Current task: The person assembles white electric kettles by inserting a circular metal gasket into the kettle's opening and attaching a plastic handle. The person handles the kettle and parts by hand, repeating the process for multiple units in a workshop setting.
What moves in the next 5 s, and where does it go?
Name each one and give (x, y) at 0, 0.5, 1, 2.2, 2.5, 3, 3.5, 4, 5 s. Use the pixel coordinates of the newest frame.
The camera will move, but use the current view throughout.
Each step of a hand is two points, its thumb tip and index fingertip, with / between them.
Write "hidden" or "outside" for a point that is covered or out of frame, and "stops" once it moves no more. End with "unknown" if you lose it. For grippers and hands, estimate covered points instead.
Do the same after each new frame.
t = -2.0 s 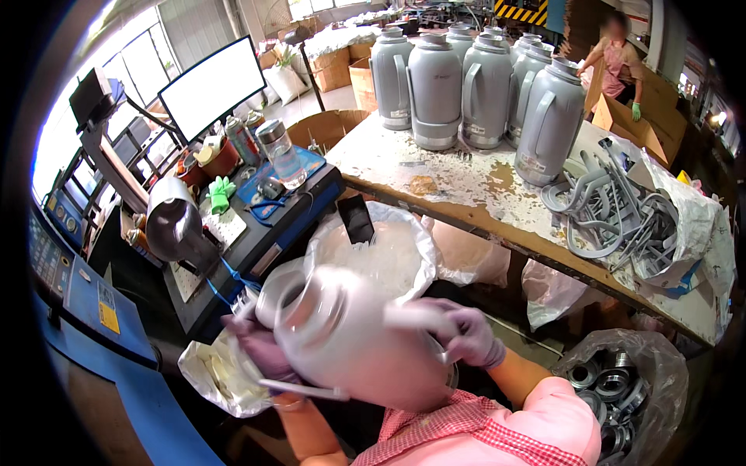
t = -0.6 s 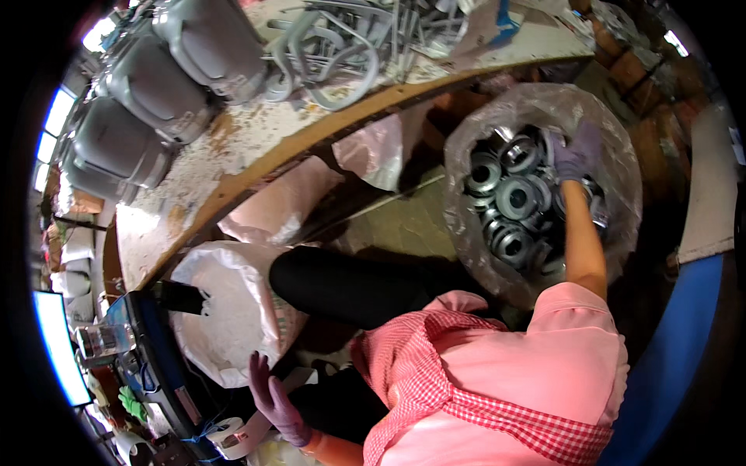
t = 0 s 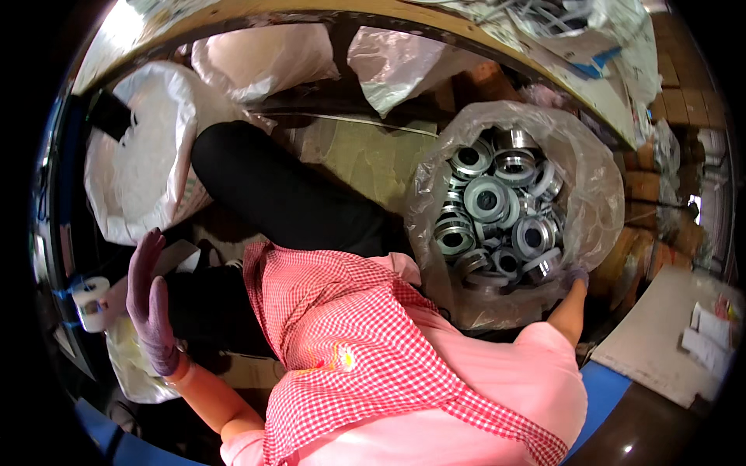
clear plastic bag of metal-rimmed kettle bases: (511, 212) (494, 194) (487, 190) (493, 193) (484, 191) (468, 190) (471, 195) (498, 216) (498, 216)
left hand: (158, 280)/(149, 235) (137, 253)/(139, 217) (151, 251)/(154, 219) (108, 325)/(106, 286) (105, 317)/(107, 277) (91, 292)/(97, 246) (97, 318)/(99, 277) (120, 383)/(110, 353) (116, 361)/(113, 334)
right hand: (564, 266)/(571, 271) (574, 251)/(577, 248) (581, 221)/(580, 221) (556, 221)/(568, 222) (533, 253)/(545, 259) (530, 231)/(538, 221) (540, 220)/(554, 230) (560, 135)/(560, 105) (436, 177)/(437, 146)

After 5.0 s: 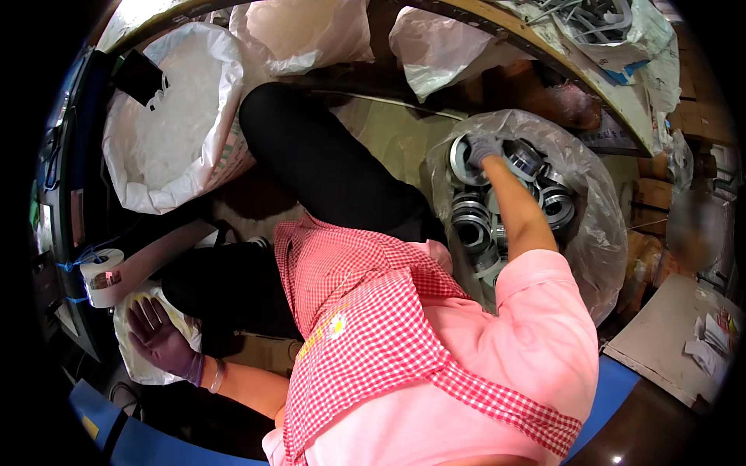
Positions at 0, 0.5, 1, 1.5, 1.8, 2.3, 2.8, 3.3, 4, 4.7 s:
clear plastic bag of metal-rimmed kettle bases: (525, 216) (525, 216) (525, 216) (522, 208) (520, 192) (386, 307) stops
white kettle body: hidden hidden hidden hidden hidden (323, 370) (313, 373) (202, 364) (193, 357) hidden
left hand: (130, 336)/(128, 308) (128, 374)/(123, 343) (93, 279)/(99, 236) (110, 315)/(111, 276) (120, 329)/(116, 291) (232, 381)/(231, 377) (333, 352)/(321, 378) (246, 426)/(223, 416) (227, 278)/(183, 165) (153, 377)/(107, 322)
right hand: (468, 166)/(470, 136) (492, 111)/(499, 106) (520, 140)/(519, 133) (612, 200)/(619, 203) (615, 170)/(622, 171) (568, 64)/(570, 55) (270, 176)/(244, 181) (246, 293)/(215, 287) (226, 295)/(195, 253) unknown

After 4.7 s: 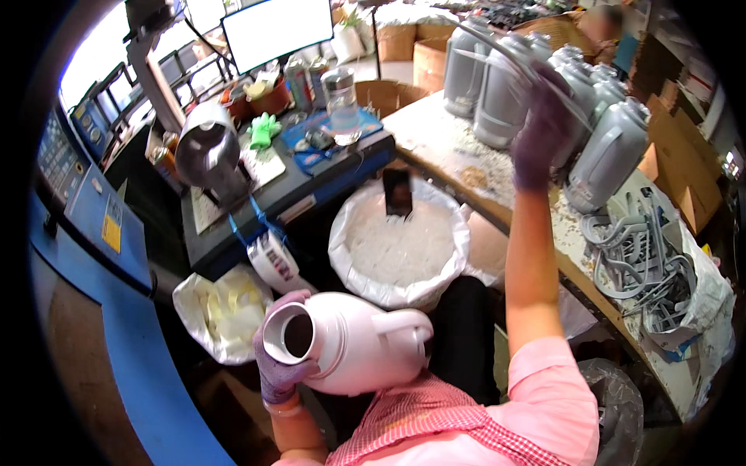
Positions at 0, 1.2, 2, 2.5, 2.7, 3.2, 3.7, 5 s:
white kettle body: (350, 344) (354, 344) (368, 356) (372, 354) (370, 357) (374, 360) (367, 313) (370, 305)
translucent gasket ring: hidden (391, 285) (389, 333) (388, 343) (390, 349) (387, 346) hidden hidden
left hand: (321, 361)/(301, 298) (388, 348)/(350, 309) (413, 348)/(378, 308) (410, 358)/(372, 315) (411, 363)/(374, 318) (408, 353)/(370, 318) (355, 379)/(276, 335) (386, 376)/(334, 354)
right hand: (541, 79)/(541, 65) (407, 326)/(376, 288) (400, 342)/(395, 335) (411, 359)/(399, 354) (410, 375)/(406, 364) (386, 325)/(395, 314) (475, 240)/(459, 227) (393, 238)/(395, 242)

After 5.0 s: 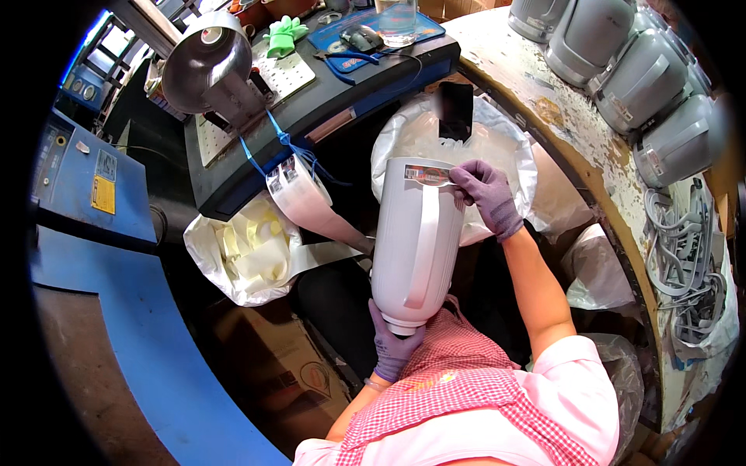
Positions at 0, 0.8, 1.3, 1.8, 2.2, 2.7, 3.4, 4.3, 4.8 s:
white kettle body: (416, 245) (416, 246) (392, 243) (359, 18) (232, 10) (209, 66) stops
white kettle body: (207, 64) (207, 64) (207, 64) (209, 59) (104, 164) (182, 299) (442, 335) (507, 364) (503, 384)
U-shaped plastic carry handle: hidden hidden hidden hidden hidden hidden hidden (625, 203) (612, 229)
small printed sticker label: (428, 175) (435, 180) (420, 147) hidden hidden hidden hidden hidden hidden
left hand: (424, 325)/(369, 299) (424, 325)/(370, 298) (340, 329)/(306, 297) (192, 100)/(183, 94) (161, 212)/(152, 205) (298, 351)/(271, 323) (338, 305)/(336, 233) (455, 360)/(427, 292) (453, 380)/(421, 325)
right hand: (455, 171)/(455, 174) (471, 163)/(475, 140) (479, 171)/(467, 143) (468, 53)/(455, 48) outside (259, 83)/(276, 37) (631, 211)/(636, 191) (637, 231)/(642, 213) (615, 214)/(619, 191)

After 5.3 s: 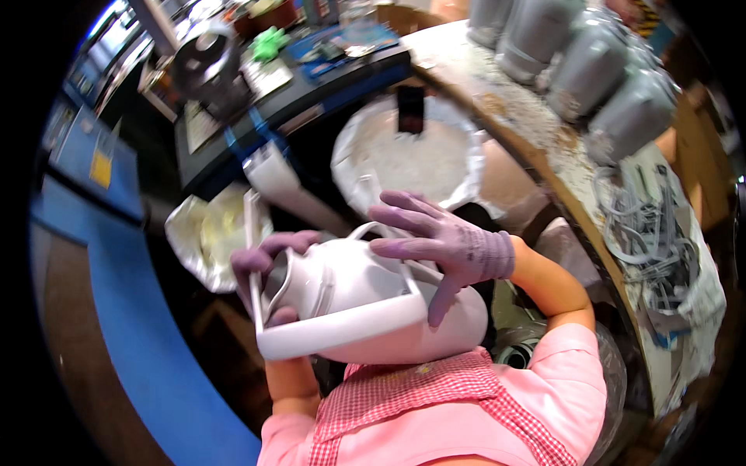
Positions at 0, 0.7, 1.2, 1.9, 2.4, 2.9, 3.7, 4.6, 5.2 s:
white kettle body: (373, 303) (359, 268) (366, 255) (427, 326) (440, 253) (435, 274) (405, 254) (373, 200) (360, 240)
U-shaped plastic carry handle: (338, 326) (396, 161) (348, 193) (411, 210) (358, 257) (300, 309) (257, 269) (228, 258) (173, 327)
round metal-rimmed kettle base: hidden hidden hidden hidden hidden (518, 367) (506, 243) (496, 192) (462, 193)
left hand: (301, 319)/(266, 259) (366, 377)/(261, 319) (351, 380)/(316, 279) (380, 285)/(402, 268) (386, 303)/(351, 249) (328, 277)/(320, 241) (263, 265)/(283, 251) (263, 234)/(246, 212) (278, 322)/(250, 291)
right hand: (436, 324)/(373, 246) (431, 191)/(422, 167) (403, 229)/(388, 221) (473, 257)/(455, 219) (439, 319)/(436, 269) (526, 366)/(548, 359) (489, 304)/(521, 242) (489, 284)/(500, 196) (477, 171)/(442, 171)

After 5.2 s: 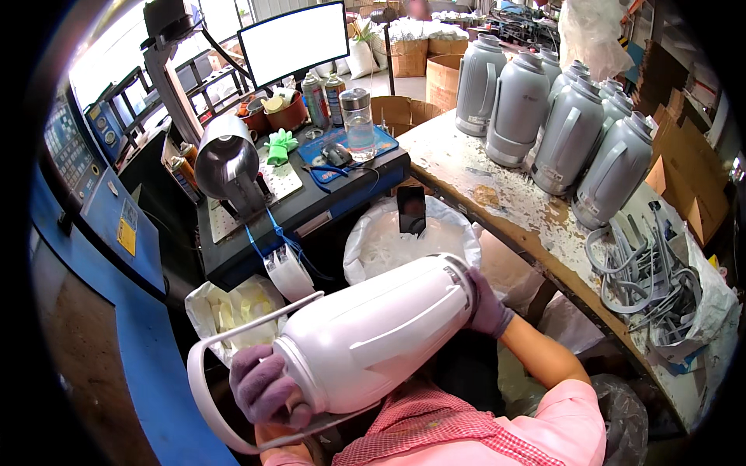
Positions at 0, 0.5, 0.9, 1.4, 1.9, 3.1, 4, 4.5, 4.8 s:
white kettle body: (373, 336) (350, 315) (329, 309) (343, 325) (332, 357) (326, 377) (348, 330) (576, 193) (581, 165)
U-shaped plastic carry handle: (204, 390) (152, 368) (162, 315) (186, 328) (166, 387) hidden (238, 293) (539, 194) hidden
round metal-rimmed kettle base: (464, 287) (465, 268) (425, 291) (443, 314) (427, 326) (372, 386) (501, 301) (535, 271) (554, 222)
left hand: (304, 397)/(281, 372) (239, 359)/(229, 332) (219, 350)/(208, 317) (224, 348)/(232, 312) (229, 416)/(200, 363) (289, 375)/(270, 304) (196, 372)/(161, 305) (330, 344)/(329, 295) (229, 356)/(236, 337)
right hand: (476, 265)/(445, 268) (480, 281)/(447, 273) (459, 269)/(420, 292) (472, 265)/(443, 249) (431, 299)/(407, 311) (435, 396)/(418, 400) (409, 375)/(415, 350) (601, 244)/(585, 248) (567, 193)/(577, 199)

